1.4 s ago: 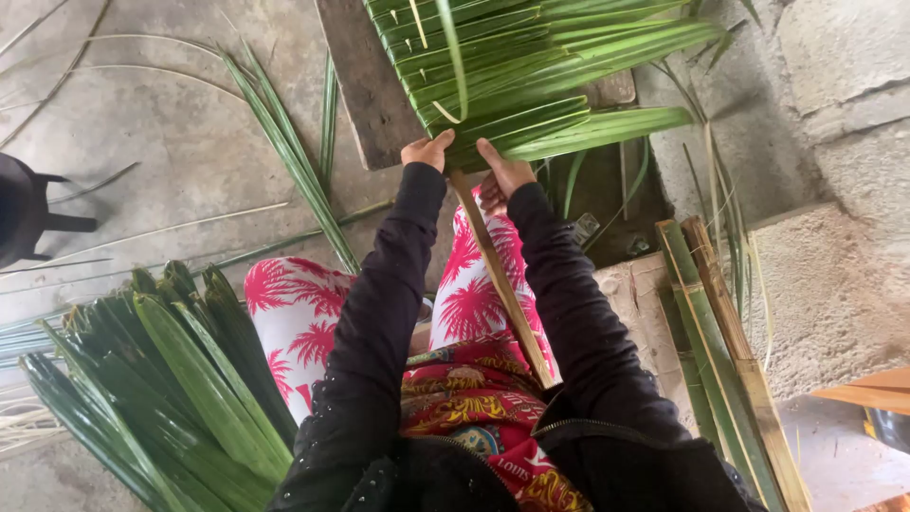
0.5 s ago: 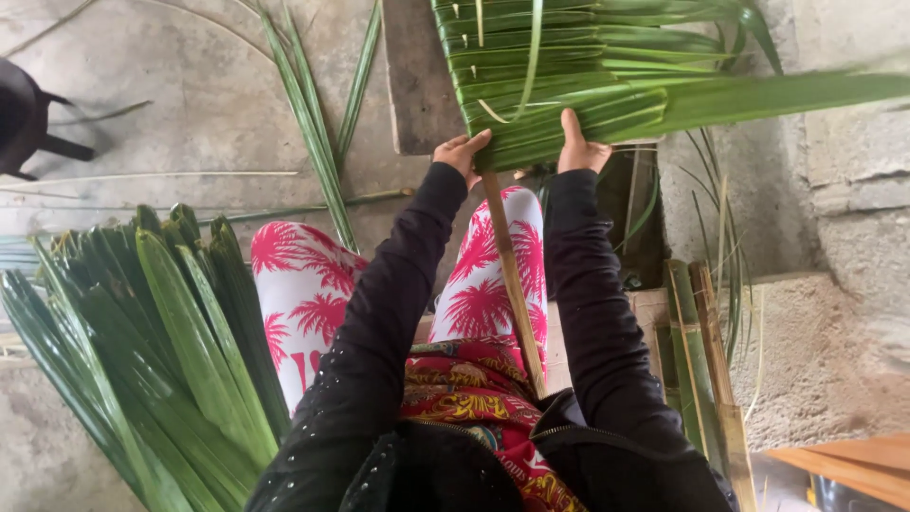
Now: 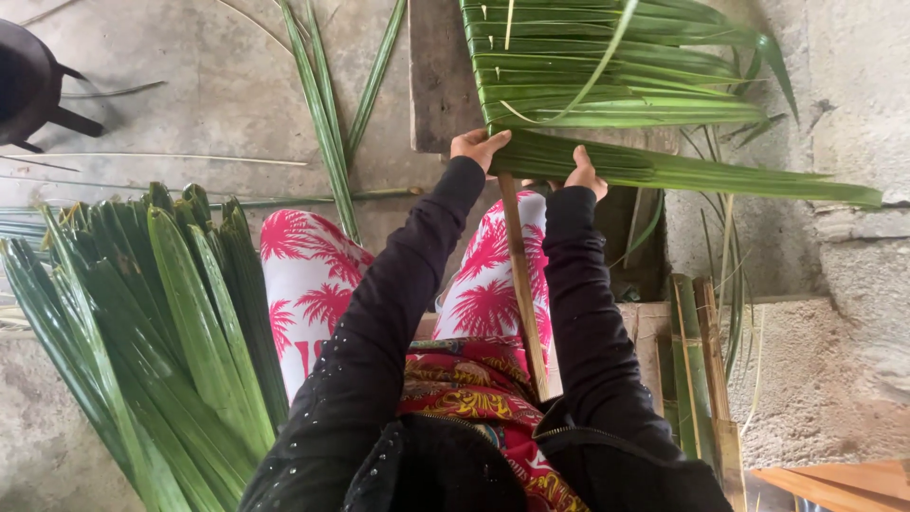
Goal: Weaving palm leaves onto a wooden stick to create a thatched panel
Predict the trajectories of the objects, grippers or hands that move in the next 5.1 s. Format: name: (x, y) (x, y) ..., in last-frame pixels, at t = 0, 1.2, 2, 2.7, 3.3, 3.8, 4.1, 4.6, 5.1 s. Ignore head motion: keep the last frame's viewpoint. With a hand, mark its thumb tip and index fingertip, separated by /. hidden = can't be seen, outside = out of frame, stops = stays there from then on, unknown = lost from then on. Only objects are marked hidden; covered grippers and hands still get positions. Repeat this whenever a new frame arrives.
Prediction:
thatched palm panel on a wooden stick: (569, 71) (554, 63) (550, 64) (554, 65) (552, 66) (553, 70) (557, 74) (542, 78) (544, 80)
thin pale stitching strip: (609, 54) (609, 54) (609, 54) (609, 54) (609, 54) (609, 54) (609, 54) (609, 54) (563, 60)
folded green palm leaves: (654, 168) (630, 142) (618, 124) (619, 129) (614, 135) (614, 140) (615, 147) (603, 145) (607, 145)
left hand: (508, 130)/(493, 131) (476, 158)/(504, 178) (476, 115)/(469, 132) (489, 121)/(482, 137) (487, 120)/(479, 133) (416, 137)/(411, 153) (419, 146)/(411, 154) (450, 60)/(448, 57) (484, 40)/(487, 31)
right hand: (581, 139)/(594, 168) (580, 116)/(596, 145) (575, 102)/(591, 130) (577, 105)/(583, 130) (510, 117)/(508, 121) (510, 121)/(521, 138) (507, 113)/(523, 147) (510, 130)/(516, 160) (509, 133)/(515, 162)

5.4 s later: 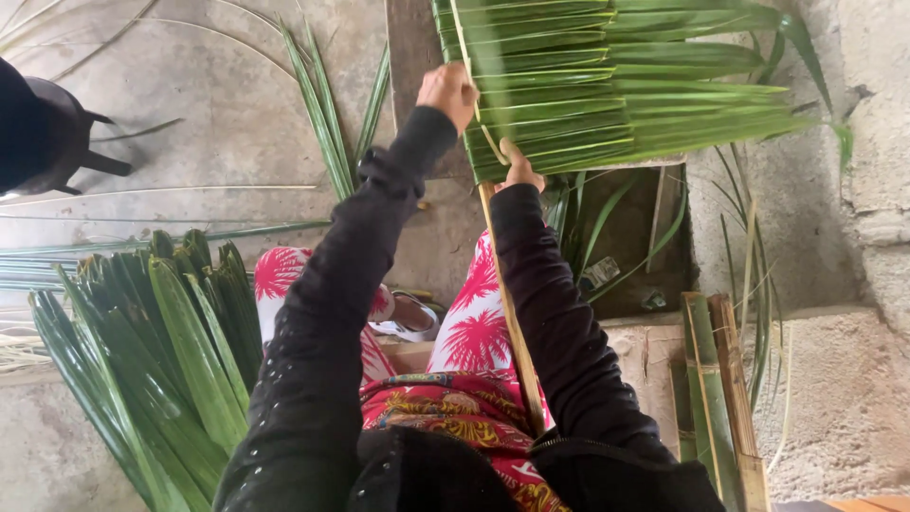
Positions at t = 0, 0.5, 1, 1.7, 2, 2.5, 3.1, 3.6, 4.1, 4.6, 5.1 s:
thatched palm panel on a wooden stick: (540, 82) (541, 75) (541, 74) (542, 77) (555, 66) (562, 59) (559, 57) (558, 61) (561, 57) (559, 60) (558, 69)
thin pale stitching strip: (491, 64) (642, 67) (530, 69) (579, 61) (609, 54) (720, 10) (709, 47) (693, 39) (740, 50) (707, 43) (589, 45)
left hand: (463, 86)/(461, 94) (471, 115)/(469, 116) (476, 117)/(471, 118) (493, 114)/(485, 113) (438, 113)/(442, 111) (481, 211)/(480, 207) (493, 152)/(498, 146) (491, 160)/(490, 156) (486, 149)/(484, 166) (495, 152)/(490, 165) (477, 156)/(480, 152)
right hand: (512, 142)/(519, 155) (511, 133)/(510, 153) (508, 135)/(506, 137) (495, 124)/(507, 147) (517, 118)/(523, 122) (510, 109)/(538, 132) (505, 100)/(530, 122) (505, 101)/(522, 119) (510, 104)/(521, 125) (506, 106)/(526, 129) (505, 129)/(512, 125)

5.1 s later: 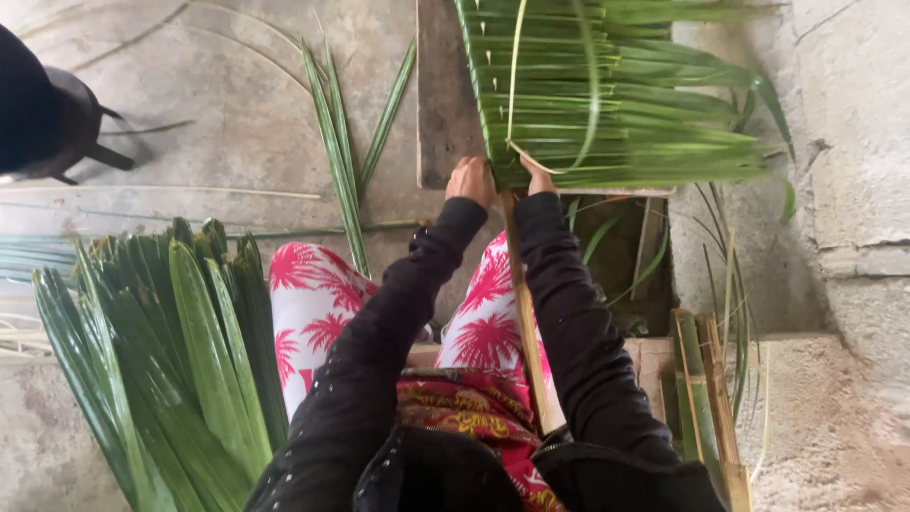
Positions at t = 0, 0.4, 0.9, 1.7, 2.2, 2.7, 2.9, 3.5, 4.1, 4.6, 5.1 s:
thatched palm panel on a wooden stick: (564, 97) (555, 96) (558, 97) (554, 94) (552, 101) (562, 99) (557, 95) (551, 88) (551, 92) (553, 90) (586, 81)
thin pale stitching strip: (593, 78) (565, 28) (545, 121) (506, 106) (505, 111) (513, 103) (508, 102) (565, 99) (605, 134) (627, 147) (531, 46)
left hand: (485, 170)/(487, 167) (501, 179)/(501, 172) (508, 35)/(519, 36) (492, 102)/(492, 100) (492, 125)/(500, 125) (504, 172)/(508, 157) (515, 172)/(512, 164) (530, 177)/(548, 161) (551, 261)/(559, 268) (564, 274)/(569, 271) (458, 276)/(446, 246)
right hand: (513, 147)/(519, 144) (513, 158)/(524, 177) (519, 157)/(520, 165) (518, 154)/(520, 164) (506, 152)/(527, 183) (522, 152)/(526, 173) (522, 153)/(517, 166) (512, 140)/(523, 174) (510, 143)/(529, 173) (510, 141)/(525, 152) (544, 177)/(526, 184)

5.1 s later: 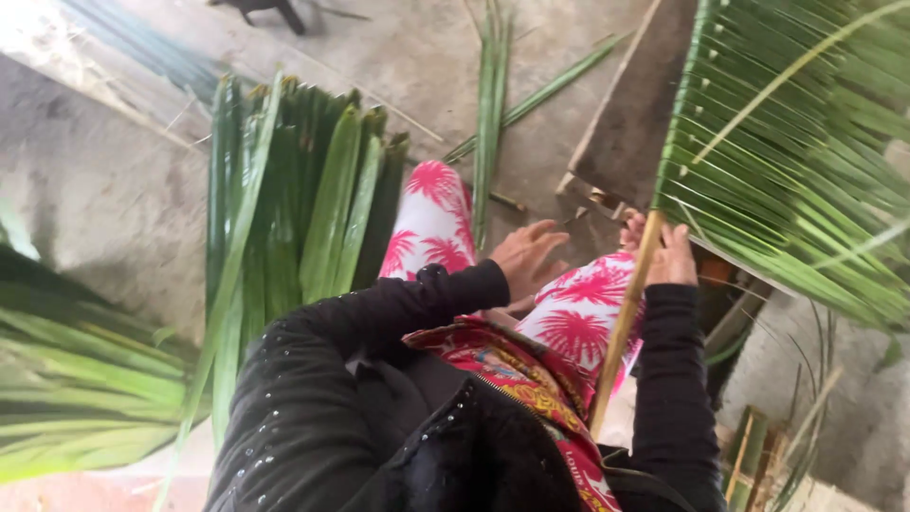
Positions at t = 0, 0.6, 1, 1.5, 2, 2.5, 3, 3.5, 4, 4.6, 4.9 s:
thatched palm panel on a wooden stick: (789, 149) (748, 147) (745, 145) (735, 141) (738, 142) (737, 143) (729, 139) stops
long green palm leaf: hidden (335, 208) (334, 186) (332, 186) (334, 186) (328, 230) (326, 224) (319, 238) (389, 247) (423, 264) (424, 256)
long green palm leaf: (239, 249) (239, 249) (239, 249) (239, 249) (239, 249) (239, 249) (239, 249) (239, 249) (239, 249) (234, 279) (231, 273)
left hand: (563, 267)/(566, 235) (325, 204)/(321, 203) (359, 224)/(343, 221) (354, 215)/(349, 208) (363, 216)/(351, 208) (321, 178)/(319, 176) (320, 164)/(314, 161) (304, 154)/(306, 155) (407, 158)/(408, 154) (296, 172)/(274, 163) (253, 174)/(255, 171)
right hand: (686, 219)/(658, 217) (678, 223)/(660, 221) (678, 220)/(659, 217) (676, 218)/(657, 215) (676, 219)/(659, 216) (677, 217)/(660, 214) (670, 216)/(651, 211) (679, 238)/(665, 238) (484, 239)/(470, 213) (439, 242)/(425, 223) (431, 229)/(421, 211)

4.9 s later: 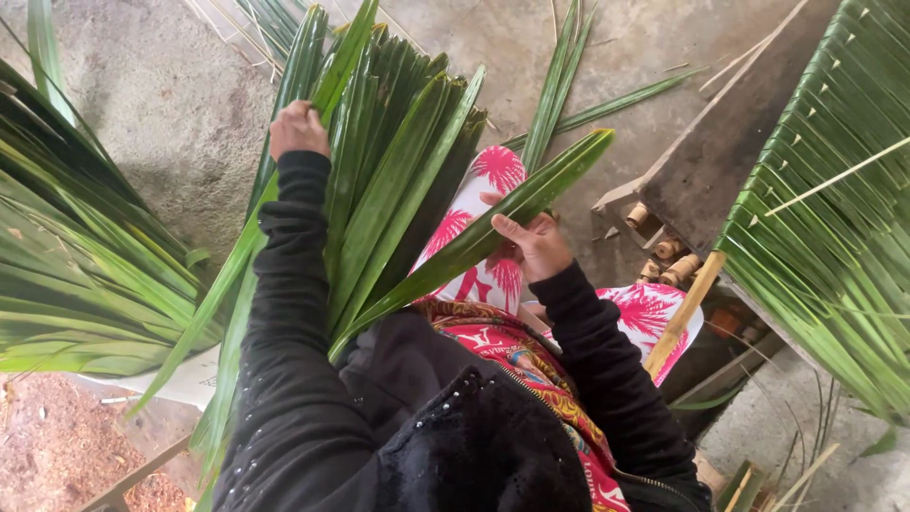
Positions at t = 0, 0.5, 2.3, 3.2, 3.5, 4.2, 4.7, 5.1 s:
thatched palm panel on a wooden stick: (839, 206) (839, 206) (839, 206) (811, 272) (797, 260) (799, 267) (787, 274) (790, 271)
long green palm leaf: (476, 242) (502, 219) (621, 209) (609, 229) (587, 220) (590, 215) (580, 227) (677, 269)
long green palm leaf: (266, 206) (475, 172) (605, 161) (626, 219) (603, 211) (608, 208) (596, 220) (700, 270)
left hand: (312, 111)/(314, 109) (479, 158)/(494, 129) (560, 188)/(568, 130) (654, 288)/(695, 263) (642, 274)/(681, 250) (655, 277)/(670, 247) (656, 262)/(639, 257) (687, 269)/(650, 261)
right hand: (493, 217)/(486, 196) (550, 177)/(549, 161) outside (722, 302)/(710, 305) (717, 284)/(703, 289) (692, 270)/(671, 289) (691, 271)/(673, 296) (679, 271)/(669, 292)

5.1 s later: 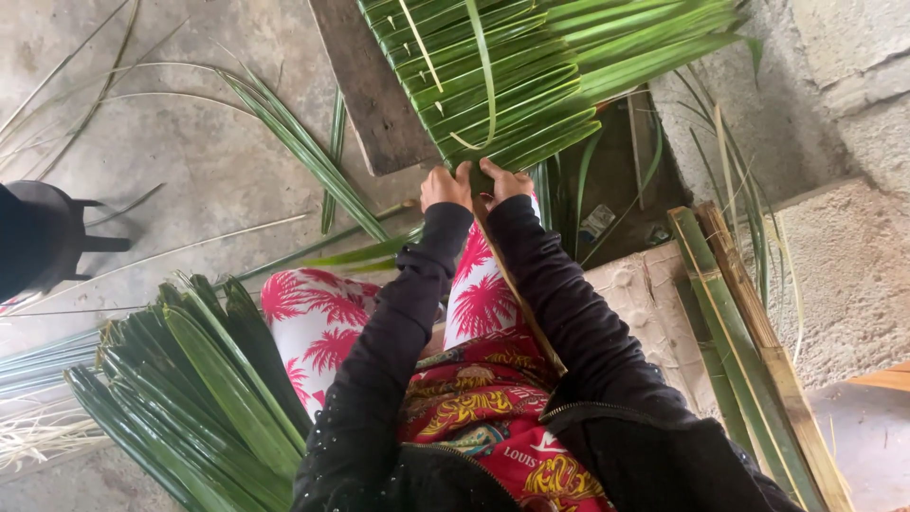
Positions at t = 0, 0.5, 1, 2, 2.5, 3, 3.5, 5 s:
thatched palm panel on a wooden stick: (508, 77) (508, 72) (505, 70) (493, 67) (495, 71) (498, 71) (496, 72) (476, 78)
thin pale stitching strip: (488, 75) (488, 75) (488, 75) (488, 75) (488, 75) (488, 75) (488, 75) (422, 89)
long green palm leaf: (476, 159) (523, 150) (527, 147) (548, 134) (537, 133) stops
long green palm leaf: (476, 149) (519, 140) (522, 137) (542, 124) (529, 124) stops
left hand: (468, 162)/(451, 185) (468, 156)/(456, 165) (464, 152)/(454, 163) (445, 166)/(457, 169) (448, 138)/(448, 150) (447, 141)/(449, 155) (435, 134)/(423, 139) (440, 129)/(437, 133)
right hand: (478, 158)/(502, 169) (492, 162)/(507, 185) (541, 109)/(534, 136) (533, 111)/(550, 138) (530, 104)/(546, 131) (517, 109)/(518, 130) (465, 135)/(474, 142) (457, 132)/(478, 148)

